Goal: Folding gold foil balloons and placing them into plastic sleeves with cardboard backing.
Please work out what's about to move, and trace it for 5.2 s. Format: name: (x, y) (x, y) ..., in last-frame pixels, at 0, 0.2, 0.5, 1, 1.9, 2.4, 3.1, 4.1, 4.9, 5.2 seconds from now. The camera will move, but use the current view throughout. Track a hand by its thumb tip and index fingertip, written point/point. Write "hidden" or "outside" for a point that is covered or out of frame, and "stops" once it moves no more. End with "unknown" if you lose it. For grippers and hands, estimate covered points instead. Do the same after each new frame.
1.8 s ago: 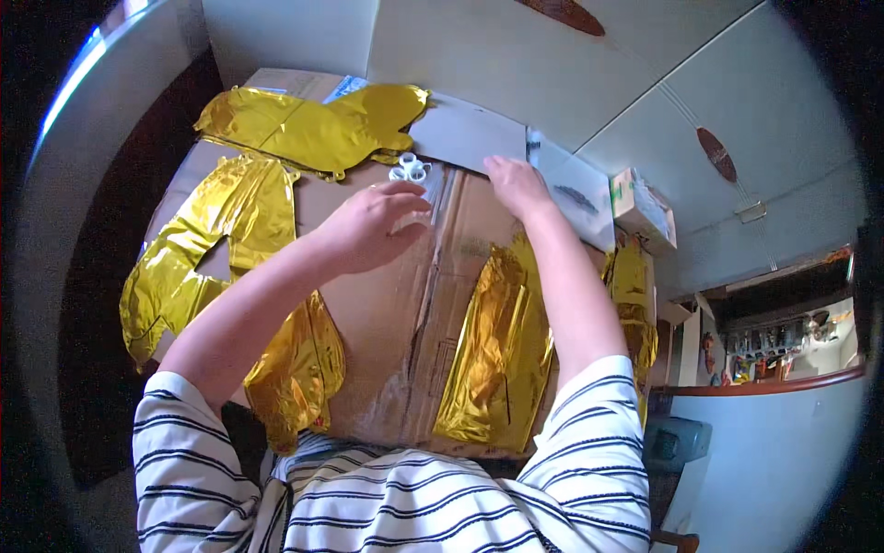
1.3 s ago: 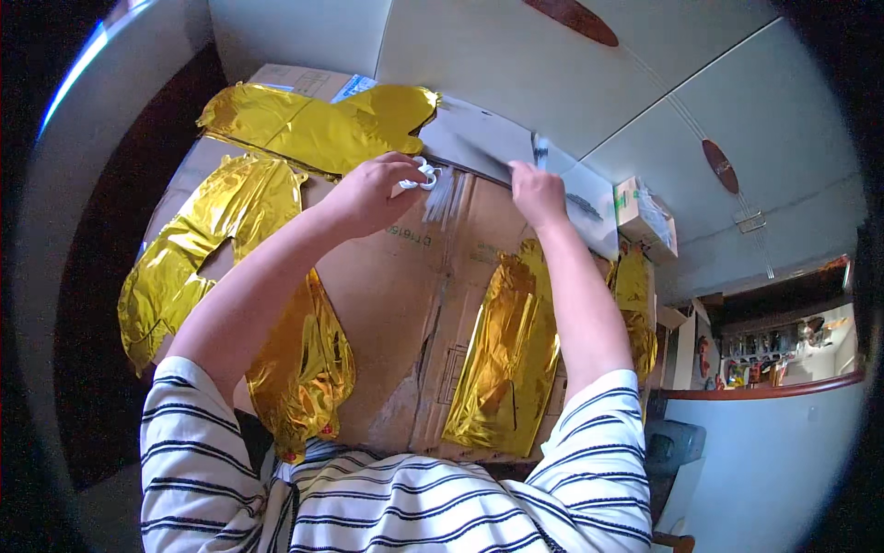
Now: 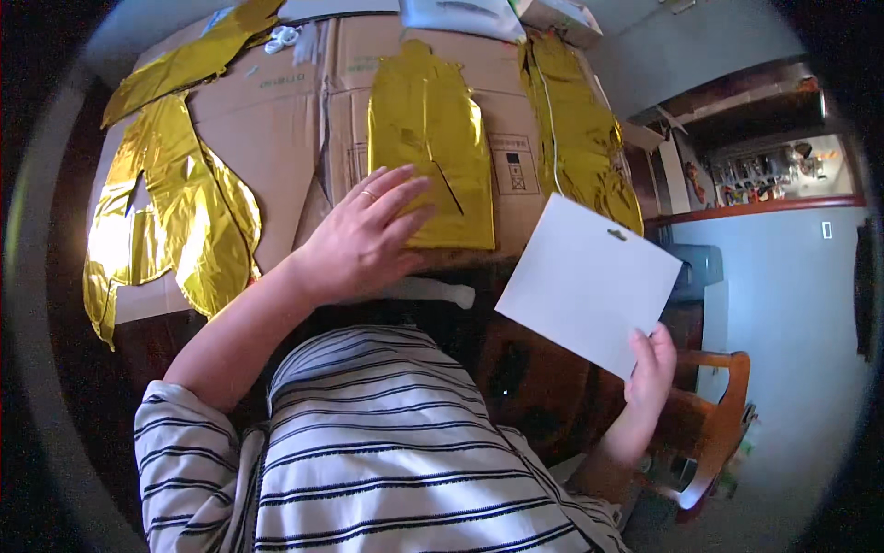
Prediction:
folded gold foil balloon: (428, 149) (429, 150) (427, 152) (430, 160) (415, 239) (404, 271) (393, 310) (406, 298) (417, 170) (417, 170)
white cardboard backing card: (590, 282) (567, 295) (545, 300) (435, 223) (415, 311) (403, 343) (387, 357) (397, 325) (415, 180) (412, 182)
left hand: (414, 256)/(426, 210) (406, 260)/(422, 234) (403, 259)/(420, 232) (400, 265)/(414, 243) (346, 246)/(345, 232) (353, 284)/(345, 256) (345, 313)/(346, 258) (334, 254)/(328, 263) (357, 146)/(330, 115) (389, 175)/(371, 114)
right hand: (636, 329)/(636, 314) (614, 335)/(613, 325) (600, 328)/(596, 319) (501, 220)/(497, 229) (487, 308)/(480, 296) (475, 285)/(495, 215) (463, 307)/(462, 286) (479, 235)/(477, 230) (473, 128)/(475, 132) (468, 130)/(475, 137)

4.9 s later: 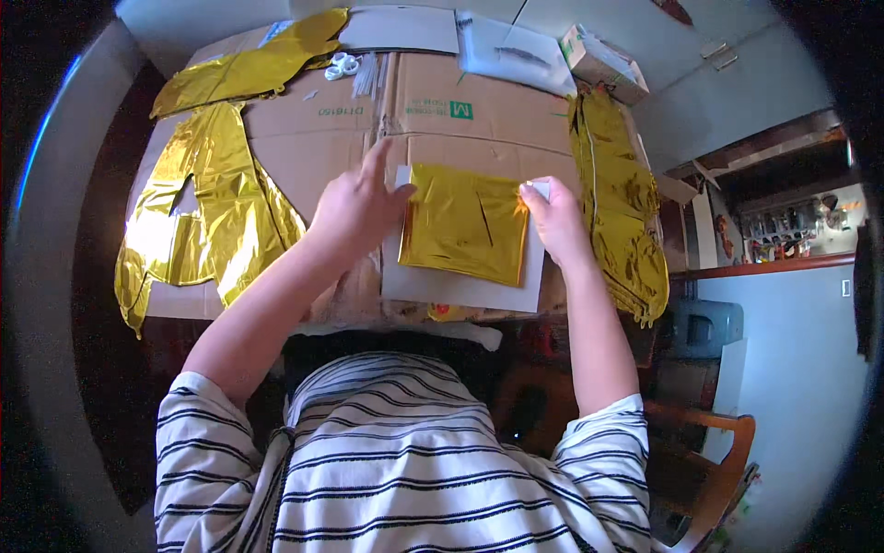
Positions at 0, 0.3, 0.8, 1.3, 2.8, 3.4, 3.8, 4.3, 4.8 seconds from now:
folded gold foil balloon: (466, 225) (465, 227) (465, 240) (465, 240) (465, 240) (465, 240) (465, 240) (478, 247) hidden
white cardboard backing card: (464, 239) (461, 241) (463, 256) (463, 256) (463, 256) (463, 256) (463, 256) (474, 262) (469, 262)
left hand: (409, 192)/(385, 155) (437, 225)/(426, 162) (441, 241)/(429, 174) (435, 267)/(424, 188) (445, 296)/(435, 199) (440, 302)/(433, 194) (425, 267)/(417, 176) (460, 284)/(455, 201) unknown
right hand: (520, 185)/(522, 188) (515, 187)/(520, 193) (500, 232)/(521, 183) (490, 265)/(511, 200) (547, 207)/(552, 193) (485, 266)/(501, 210) (484, 268)/(502, 209) (545, 238)/(551, 222) (532, 309)/(522, 323)

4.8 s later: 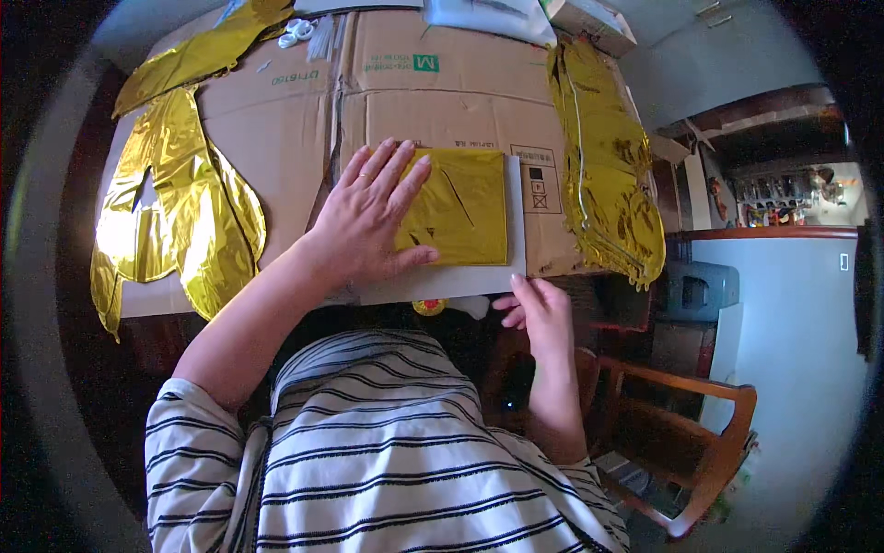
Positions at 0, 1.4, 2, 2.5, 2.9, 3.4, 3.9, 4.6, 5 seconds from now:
white cardboard backing card: (442, 224) (437, 197) (437, 214) stops
right hand: (516, 273)/(506, 289) (526, 231)/(525, 239) (540, 165)/(537, 158) (510, 169)/(502, 162) (506, 171)/(507, 164) (516, 170)/(509, 156) (505, 167)/(509, 164) (502, 167)/(506, 159) (506, 173)/(504, 156)

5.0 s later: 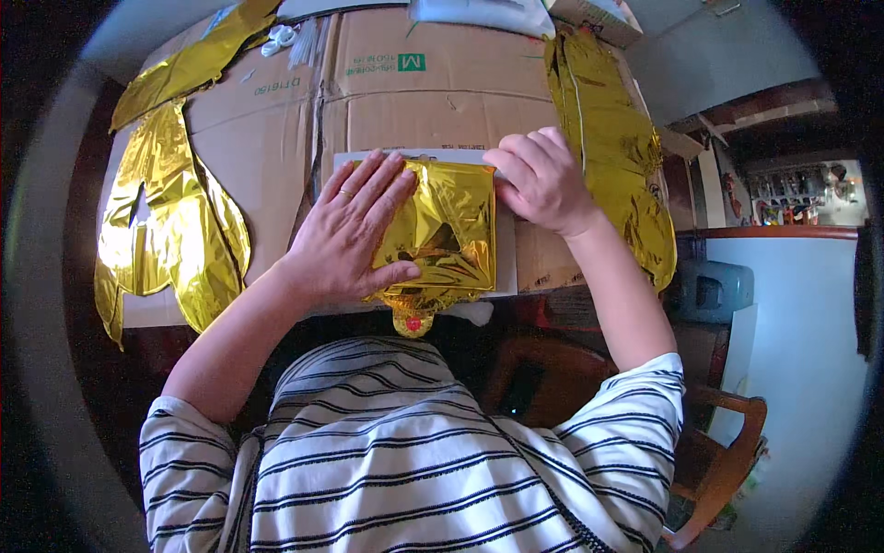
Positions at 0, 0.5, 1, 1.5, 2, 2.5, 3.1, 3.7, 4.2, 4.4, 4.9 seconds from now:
right hand: (500, 177)/(495, 159) (503, 174)/(498, 162) (512, 178)/(502, 144) (465, 252)/(482, 179) (477, 259)/(495, 186) (461, 246)/(489, 163) unknown

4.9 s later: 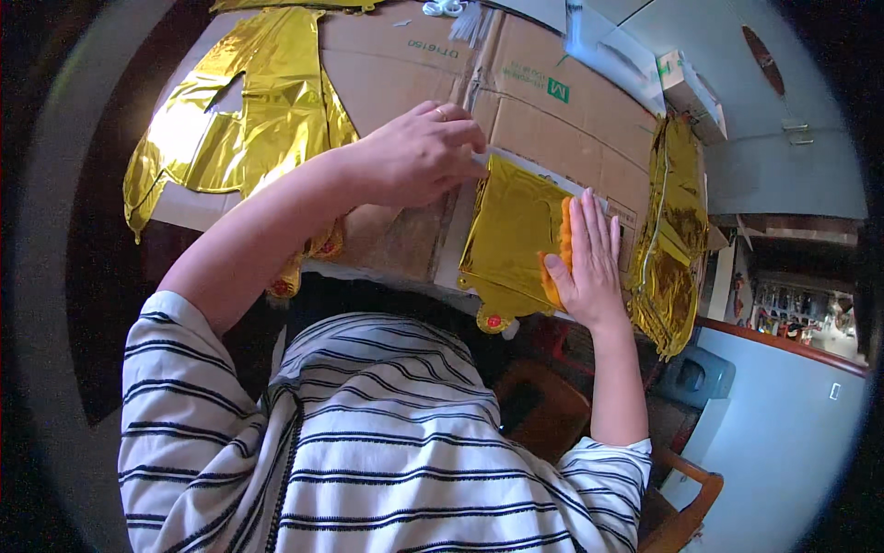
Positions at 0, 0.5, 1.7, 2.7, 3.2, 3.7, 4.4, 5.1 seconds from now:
left hand: (458, 182)/(481, 172) (449, 195)/(481, 177) (453, 237)/(495, 184) (449, 226)/(493, 170) (449, 228)/(489, 176) stops

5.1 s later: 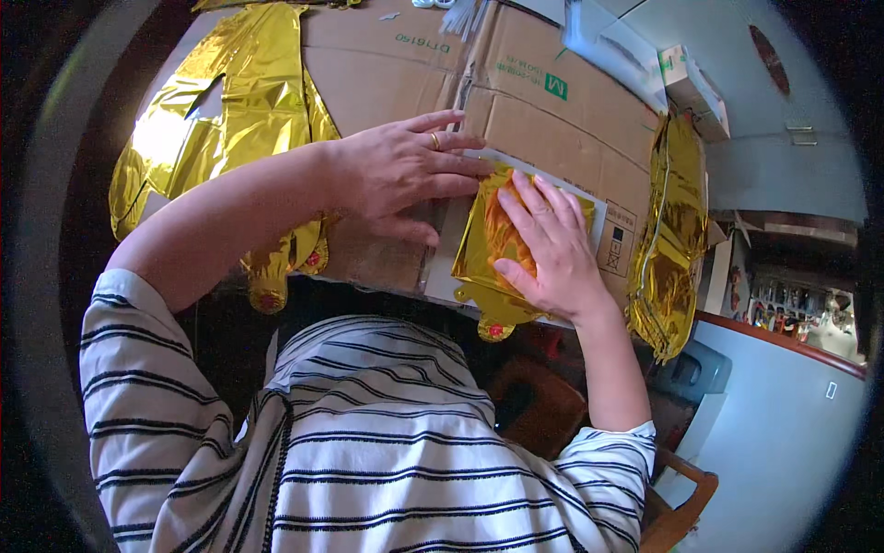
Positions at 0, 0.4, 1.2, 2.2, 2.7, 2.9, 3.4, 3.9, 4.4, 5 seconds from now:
left hand: (435, 238)/(481, 181) (431, 244)/(480, 185) (438, 246)/(481, 186) (450, 232)/(483, 183) (451, 216)/(483, 183) (444, 217)/(475, 182) (465, 203)/(484, 161) (493, 262)/(526, 169) (436, 222)/(475, 132) (476, 235)/(526, 178)
right hand: (498, 262)/(506, 191) (544, 255)/(573, 196) stops

